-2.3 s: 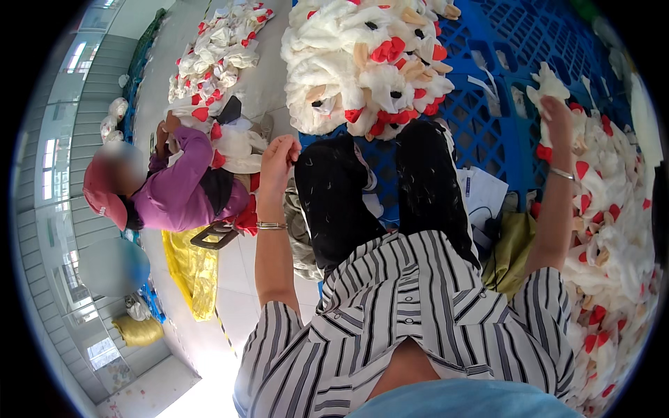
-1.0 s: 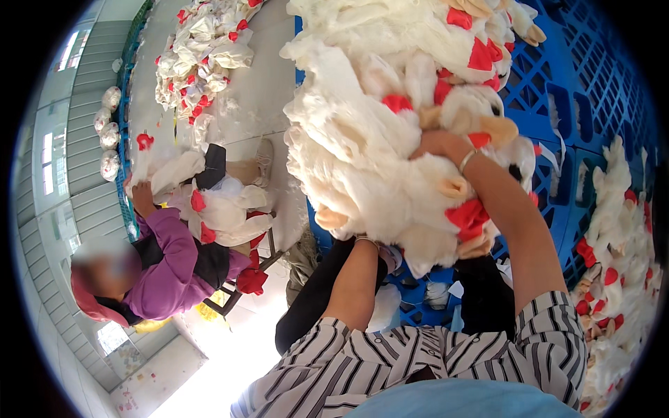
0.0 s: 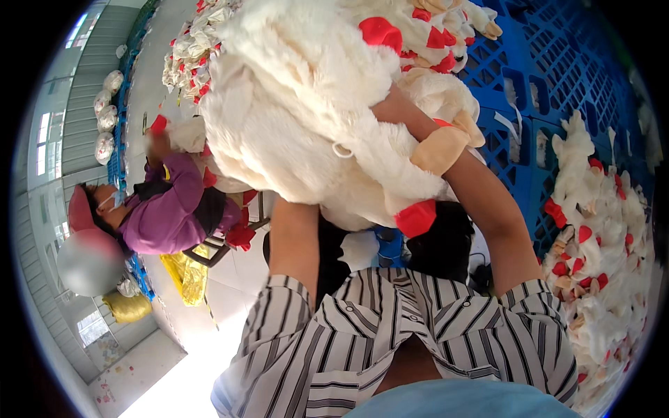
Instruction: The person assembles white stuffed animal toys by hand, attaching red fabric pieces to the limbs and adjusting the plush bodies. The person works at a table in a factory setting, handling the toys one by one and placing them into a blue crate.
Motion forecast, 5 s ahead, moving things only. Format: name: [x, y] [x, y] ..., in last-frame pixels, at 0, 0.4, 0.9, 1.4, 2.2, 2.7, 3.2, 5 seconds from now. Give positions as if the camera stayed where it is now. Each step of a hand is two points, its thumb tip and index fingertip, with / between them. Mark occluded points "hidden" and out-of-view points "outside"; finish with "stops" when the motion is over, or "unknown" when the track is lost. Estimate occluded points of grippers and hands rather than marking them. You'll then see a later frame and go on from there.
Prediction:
bundle of white plush toy skins: [324, 115] [265, 210] [416, 352] [383, 353] [391, 323] [376, 337] [391, 313] [384, 345]
white plush toy skin with red paws: hidden hidden hidden hidden [441, 303] [422, 314] [434, 282] [456, 264]
left hand: [290, 117]/[302, 113] [250, 227]/[267, 138] [477, 312]/[477, 281] [473, 319]/[477, 295] [376, 279]/[356, 263] [359, 225]/[346, 196] [395, 255]/[382, 221] [454, 285]/[464, 256]
right hand: [344, 116]/[343, 70] [303, 222]/[295, 177] [407, 367]/[400, 356] outside [408, 291]/[429, 278] [376, 293]/[396, 271] [432, 283]/[444, 265] [510, 129]/[477, 66]

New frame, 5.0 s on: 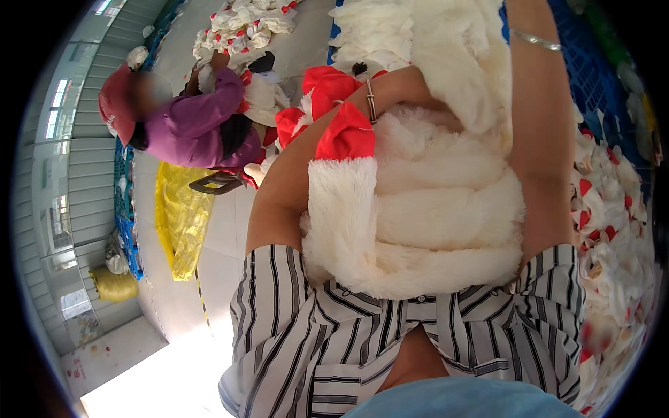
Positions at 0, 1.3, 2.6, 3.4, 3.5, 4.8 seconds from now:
white plush toy skin with red paws: [465, 63] [412, 46] [429, 56] [413, 44] [422, 43] [411, 59]
left hand: [469, 87]/[472, 82] outside [398, 25]/[376, 19] [377, 15]/[373, 29] [393, 17]/[387, 32] [337, 17]/[341, 9]
right hand: outside [440, 11]/outside [468, 12]/[458, 17] [472, 16]/[455, 18] [482, 16]/[465, 13] [453, 59]/[449, 47]

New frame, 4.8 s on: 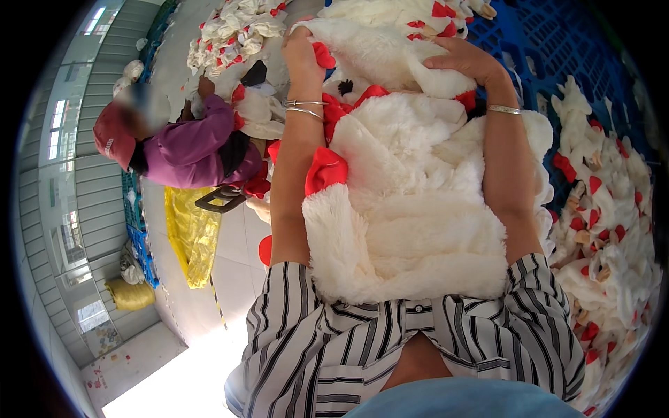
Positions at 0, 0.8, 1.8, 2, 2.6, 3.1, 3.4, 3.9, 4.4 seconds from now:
white plush toy skin with red paws: [387, 57] [417, 58] [404, 55] [400, 58] [388, 60] [395, 63] [403, 61] [367, 36] [421, 43]
left hand: [306, 26]/[310, 17] [398, 45]/[388, 40] [376, 24]/[378, 17] [360, 23]/[365, 18] [351, 22]/[358, 16] [375, 27]/[381, 29] [365, 22]/[374, 26] [232, 30]/[249, 18] outside
right hand: [431, 51]/[427, 39] [431, 33]/[425, 22] [402, 39]/[409, 29] [397, 45]/[408, 34] [379, 48]/[387, 40] [403, 37]/[395, 33] [412, 34]/[411, 35] [479, 15]/[483, 17] [465, 28]/[460, 37]

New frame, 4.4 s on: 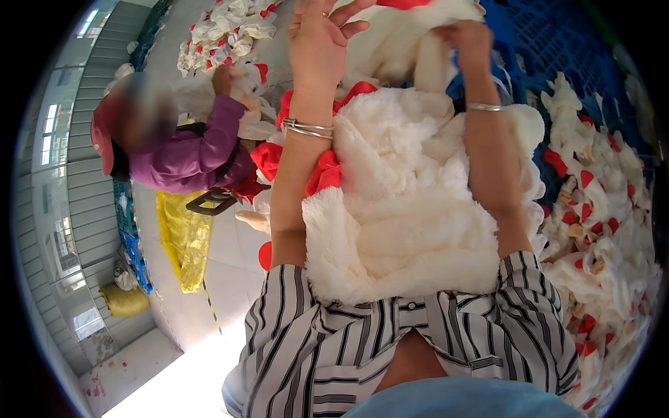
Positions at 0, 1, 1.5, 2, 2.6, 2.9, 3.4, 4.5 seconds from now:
bundle of white plush toy skins: [402, 204] [402, 204] [404, 198] [400, 225] [412, 220] [409, 211] [388, 203] [388, 203]
white plush toy skin with red paws: [408, 42] [564, 107] stops
white plush toy skin with red paws: hidden [408, 94] [420, 89] [406, 167] [417, 130] [482, 42] [374, 38] [401, 74]
left hand: outside [313, 20]/[330, 20] [369, 101]/[379, 88] [355, 178]/[368, 167] [413, 62]/[407, 65] [428, 93]/[422, 82] [351, 33]/[357, 29] [375, 50]/[363, 34]
right hand: [451, 25]/[445, 34] [441, 7]/[437, 11] [430, 53]/[422, 46] [429, 164]/[418, 161] [438, 91]/[432, 91] unknown

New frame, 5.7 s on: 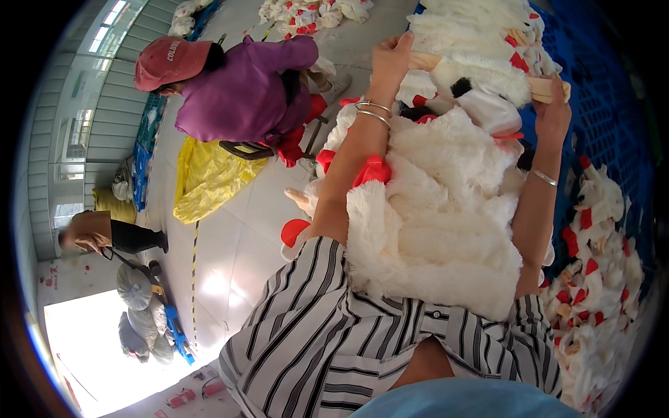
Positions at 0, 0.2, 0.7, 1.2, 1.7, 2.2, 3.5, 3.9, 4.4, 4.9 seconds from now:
white plush toy skin with red paws: [481, 89] [476, 85] [490, 98] [499, 92] [506, 106] [476, 94] [500, 75] [508, 90] [500, 92] [493, 94]
left hand: [409, 33]/[409, 50] [402, 38]/[402, 52] [489, 112]/[478, 87] [479, 97]/[468, 92] [477, 85]/[469, 87] [449, 71]/[451, 79] [482, 88]/[482, 92] [490, 103]/[487, 104] [504, 113]/[500, 111] [483, 76]/[487, 81]
right hand: [553, 76]/[545, 75] [552, 78]/[544, 78] [506, 66]/[497, 70] [523, 69]/[513, 63] [512, 75]/[509, 68] [484, 102]/[479, 93] [523, 79]/[523, 73] [529, 88]/[528, 81] [512, 118]/[509, 110] [501, 138]/[501, 122]

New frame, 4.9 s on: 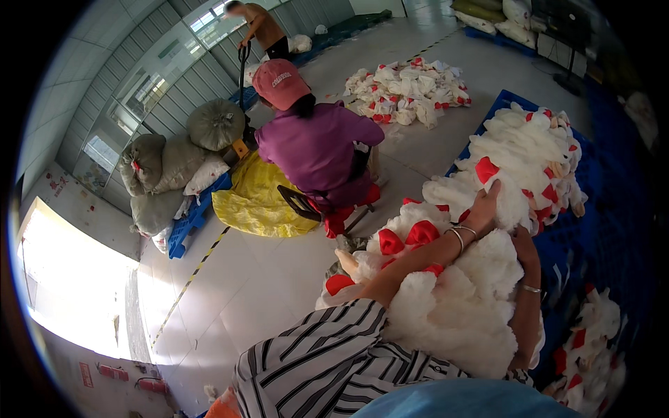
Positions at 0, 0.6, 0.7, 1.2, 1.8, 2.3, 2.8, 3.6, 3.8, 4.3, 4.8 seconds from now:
white plush toy skin with red paws: [504, 199] [507, 205] [508, 206] [510, 228] [517, 234] stops
left hand: [499, 182]/[502, 189] [497, 180]/[497, 182] [496, 179]/[496, 180] [516, 224]/[509, 220] [514, 229]/[513, 221] [516, 219]/[513, 220] [514, 227]/[507, 224] [516, 223]/[511, 225] [512, 227]/[510, 227] [514, 226]/[508, 230] [511, 226]/[505, 229]
right hand: [504, 234]/[506, 223] [522, 232]/[524, 230] [523, 233]/[526, 233] [513, 229]/[515, 217] [531, 230]/[530, 227] [529, 227]/[529, 222] [532, 227]/[531, 220] [528, 220]/[529, 227] [531, 219]/[530, 224] [530, 218]/[529, 228] [529, 218]/[528, 223]

